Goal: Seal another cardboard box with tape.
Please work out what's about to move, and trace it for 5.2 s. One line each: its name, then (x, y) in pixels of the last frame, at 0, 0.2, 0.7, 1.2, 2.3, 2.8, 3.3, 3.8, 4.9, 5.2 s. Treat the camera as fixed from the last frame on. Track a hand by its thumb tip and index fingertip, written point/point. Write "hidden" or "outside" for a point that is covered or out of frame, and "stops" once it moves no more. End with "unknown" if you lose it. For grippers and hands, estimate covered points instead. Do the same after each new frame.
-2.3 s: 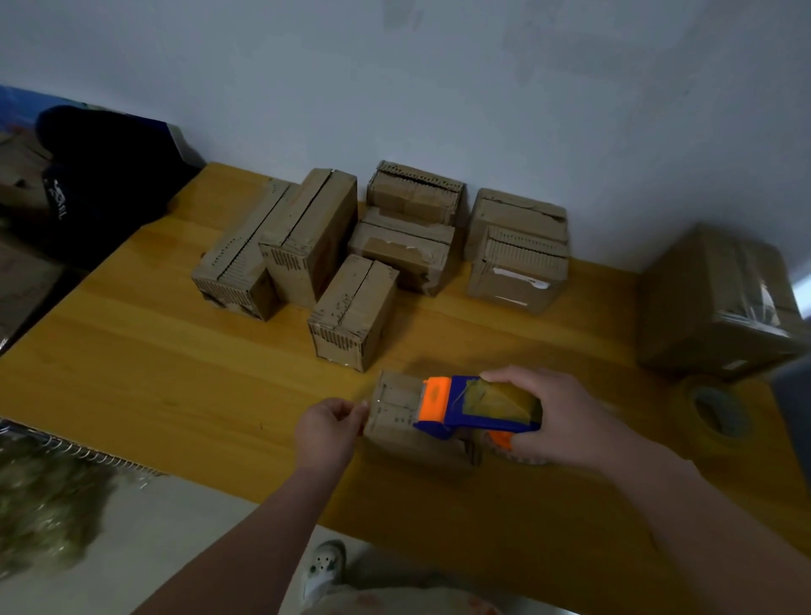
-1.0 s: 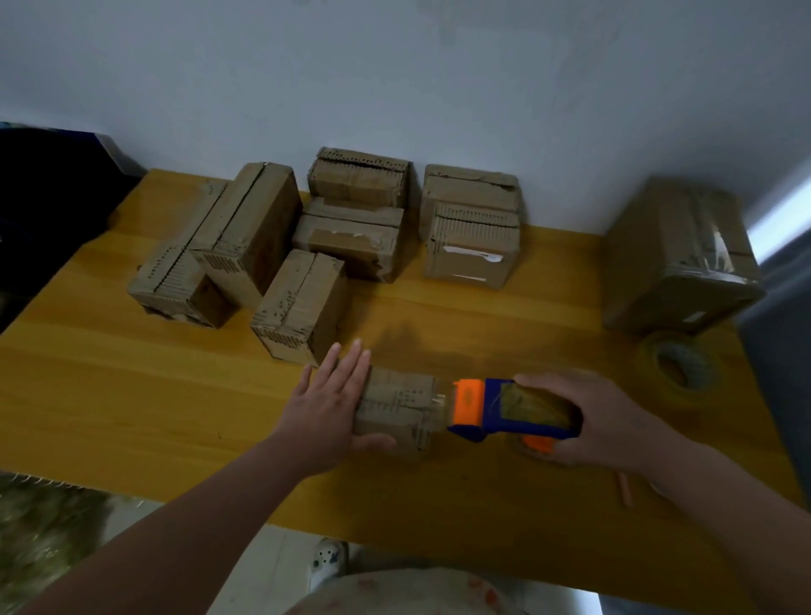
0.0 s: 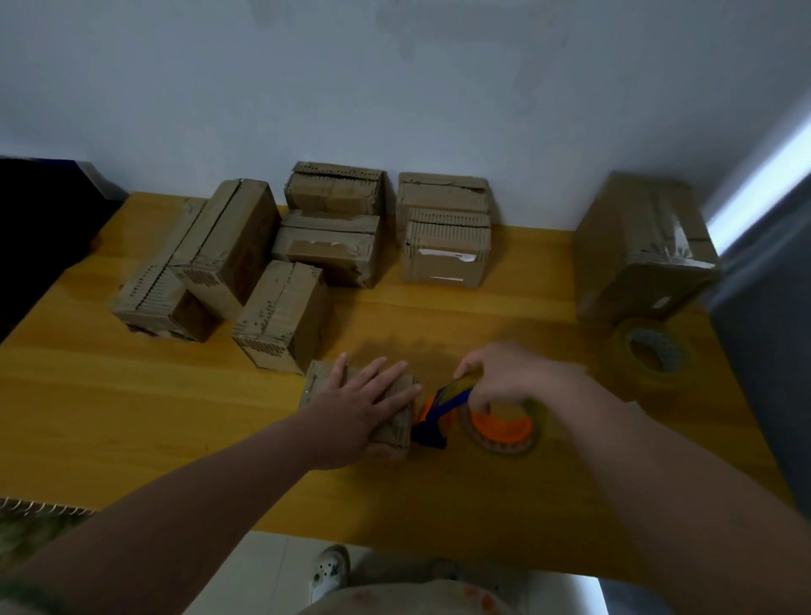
small cardboard box: (361, 408) (357, 402) (389, 370) (381, 370) (381, 373) (381, 373) (381, 373) (374, 370) (374, 358) (372, 356)
orange and blue tape dispenser: (476, 417) (479, 430) (495, 375) (456, 375) (484, 412) (473, 411) (464, 414) (451, 416) (462, 417) (462, 416)
left hand: (404, 452)/(423, 383) (421, 450)/(405, 404) (376, 434)/(436, 417) (377, 342)/(387, 359) (332, 391)/(330, 416) (330, 390)/(331, 419) (339, 397)/(338, 407) (349, 407)/(322, 365) (361, 427)/(386, 364) (359, 424)/(387, 363)
right hand: (473, 408)/(450, 378) (468, 424)/(459, 385) (487, 388)/(506, 341) (468, 418)/(472, 340) (499, 442)/(479, 377) (492, 445)/(464, 387) (494, 444)/(467, 394) (475, 447)/(453, 387) (479, 456)/(452, 384) (480, 455)/(454, 382)

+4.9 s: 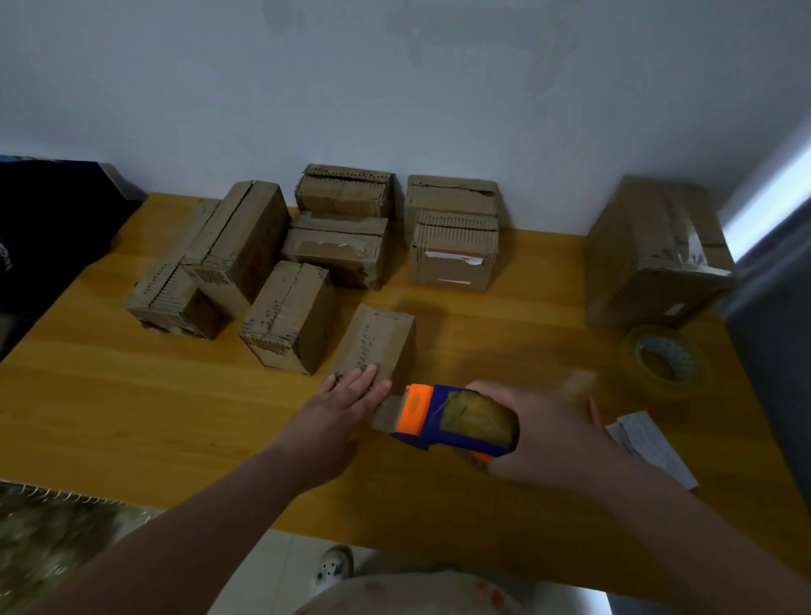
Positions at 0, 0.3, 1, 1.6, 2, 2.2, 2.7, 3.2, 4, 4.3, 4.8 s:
small cardboard box: (375, 359) (374, 357) (373, 359) (370, 360) (373, 362) (372, 362) (374, 366) (368, 364) (353, 420) (357, 408) (371, 399)
orange and blue tape dispenser: (457, 421) (457, 420) (441, 421) (434, 428) (433, 439) (430, 437) (446, 463) (493, 389) (504, 421) stops
left hand: (362, 427)/(387, 366) (359, 425)/(388, 365) (358, 416)/(386, 363) (347, 409)/(388, 360) (345, 407)/(390, 362) (346, 405)/(391, 362) (342, 402)/(393, 362) (351, 357)/(369, 349) (390, 362)/(395, 368) (384, 338)/(390, 313) (382, 433)/(401, 368)
right hand: (476, 461)/(451, 387) (477, 460)/(453, 385) (455, 446)/(435, 400) (439, 428)/(429, 406) (436, 434)/(437, 405) (427, 433)/(431, 396) (433, 442)/(457, 435) (507, 389)/(508, 351) (358, 408)/(385, 368) (368, 389)/(389, 382) (408, 422)/(436, 353)

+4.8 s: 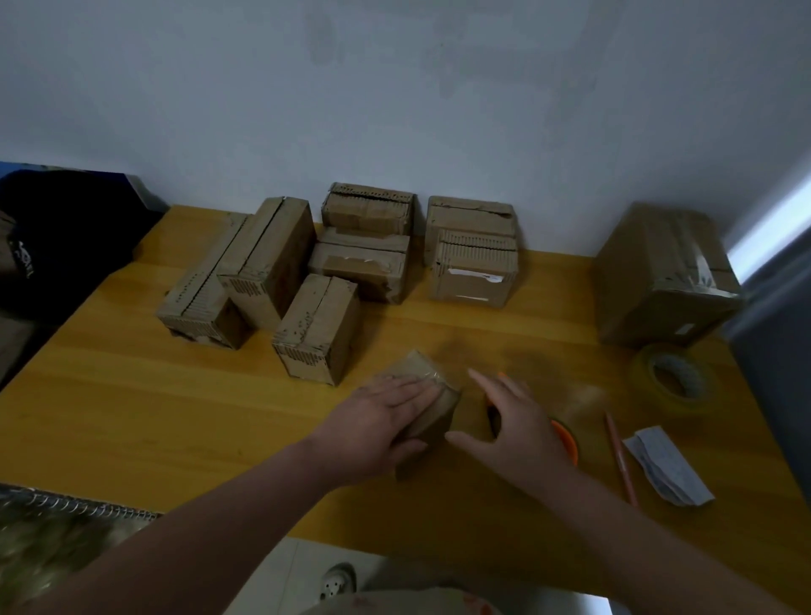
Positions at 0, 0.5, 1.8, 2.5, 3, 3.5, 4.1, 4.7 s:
small cardboard box: (412, 408) (413, 405) (410, 413) (401, 409) (395, 420) (418, 410) (420, 416) (422, 421)
left hand: (425, 441)/(439, 379) (428, 440)/(426, 397) (407, 388)/(389, 331) (399, 361)/(405, 344) (400, 341)/(398, 357) (425, 423)/(404, 354) (432, 426)/(415, 354) (434, 427)/(415, 353)
right hand: (446, 431)/(469, 365) (445, 462)/(444, 409) (445, 363)/(443, 363) (431, 353)/(427, 358) (417, 355)/(415, 359) (436, 376)/(452, 357) (430, 457)/(432, 346) (437, 470)/(430, 359)

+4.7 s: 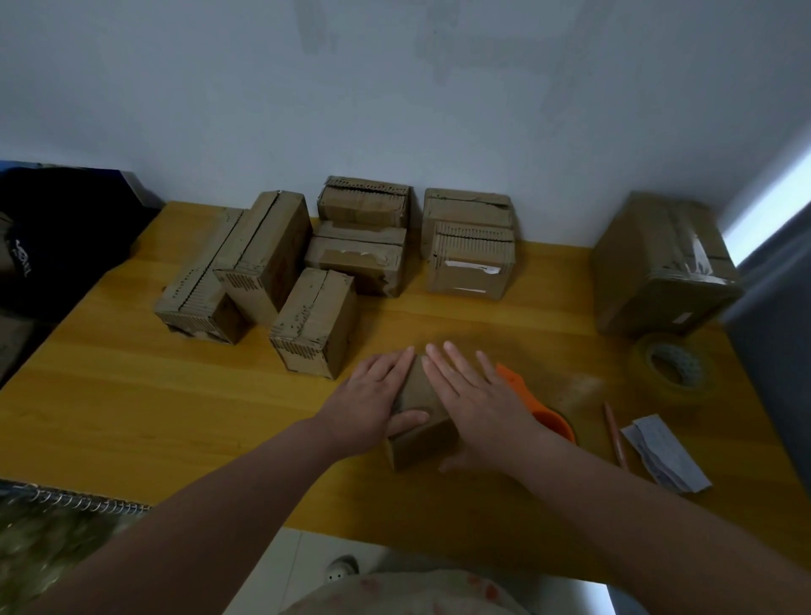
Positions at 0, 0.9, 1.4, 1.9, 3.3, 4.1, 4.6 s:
small cardboard box: (418, 411) (404, 364) (407, 382) (408, 366) stops
orange and blue tape dispenser: (539, 410) (517, 422) (518, 415) (507, 363) (494, 394) (477, 402) (476, 404)
left hand: (429, 417)/(412, 344) (399, 381)/(371, 311) (356, 364)/(367, 321) (410, 397)/(431, 353) (349, 363)/(344, 386) (357, 373)/(354, 398) (353, 367)/(341, 372)
right hand: (434, 460)/(426, 350) (482, 397)/(499, 363) (514, 433)/(520, 400) (499, 364)/(530, 345) (505, 434)/(488, 373) (497, 436)/(476, 379) (492, 442)/(476, 384)

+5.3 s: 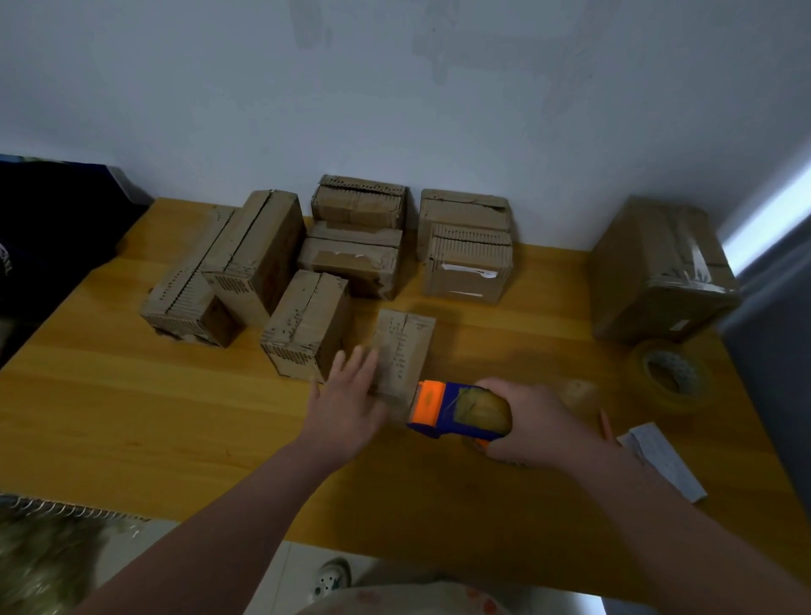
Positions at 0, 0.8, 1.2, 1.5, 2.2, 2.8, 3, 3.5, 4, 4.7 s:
small cardboard box: (397, 364) (391, 359) (393, 361) (393, 361) (392, 360) (390, 362) (390, 364) (365, 405) (394, 429) (385, 415)
orange and blue tape dispenser: (463, 413) (476, 407) (498, 411) (477, 417) (464, 440) (503, 496) (505, 467) (517, 450) (519, 487) (504, 456)
left hand: (385, 392)/(373, 342) (391, 430)/(399, 358) (386, 430)/(397, 357) (386, 427)/(398, 356) (367, 401)/(404, 351) (374, 399)/(405, 351) (376, 396)/(402, 356) (378, 349)/(387, 348) (394, 414)/(404, 401) (399, 424)/(405, 403)
right hand: (479, 450)/(464, 392) (491, 453)/(466, 381) (511, 451)/(484, 391) (474, 447)/(467, 409) (458, 430)/(472, 422) (464, 453)/(488, 440) (456, 429)/(494, 416) (527, 456)/(519, 403) (475, 415)/(466, 384) (423, 408)/(402, 373)

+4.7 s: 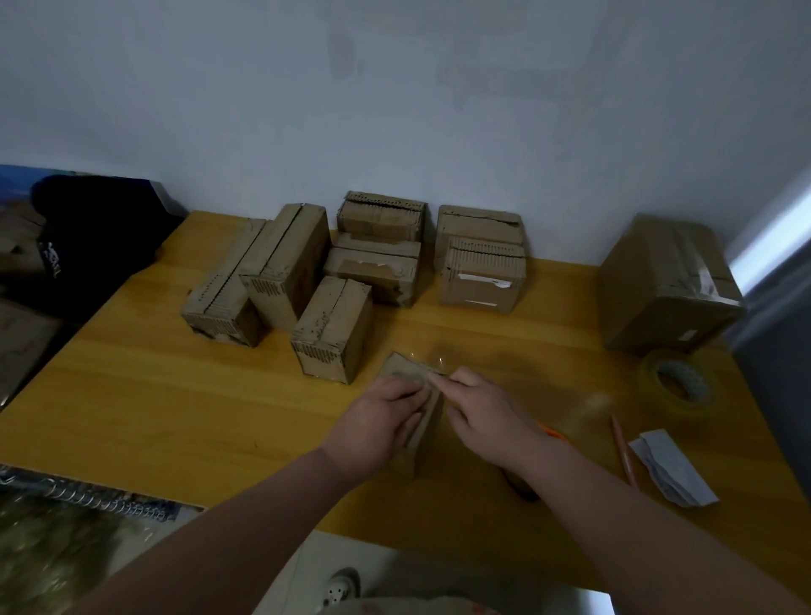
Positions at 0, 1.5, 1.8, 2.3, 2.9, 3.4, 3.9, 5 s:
small cardboard box: (405, 410) (413, 403) (413, 407) (415, 416) (406, 419) (407, 413) (411, 414) (401, 362)
left hand: (422, 414)/(426, 397) (401, 382)/(396, 342) (403, 385)/(409, 349) (409, 387)/(421, 366) (403, 390)/(400, 377) (402, 381)/(388, 363) (399, 381)/(386, 368) (375, 309)/(382, 315)
right hand: (443, 402)/(423, 369) (433, 349)/(428, 357) (435, 351)/(433, 356) (469, 348)/(433, 365) (399, 399)/(402, 355) (408, 453)/(408, 353) (422, 454)/(426, 359) (402, 382)/(423, 300)

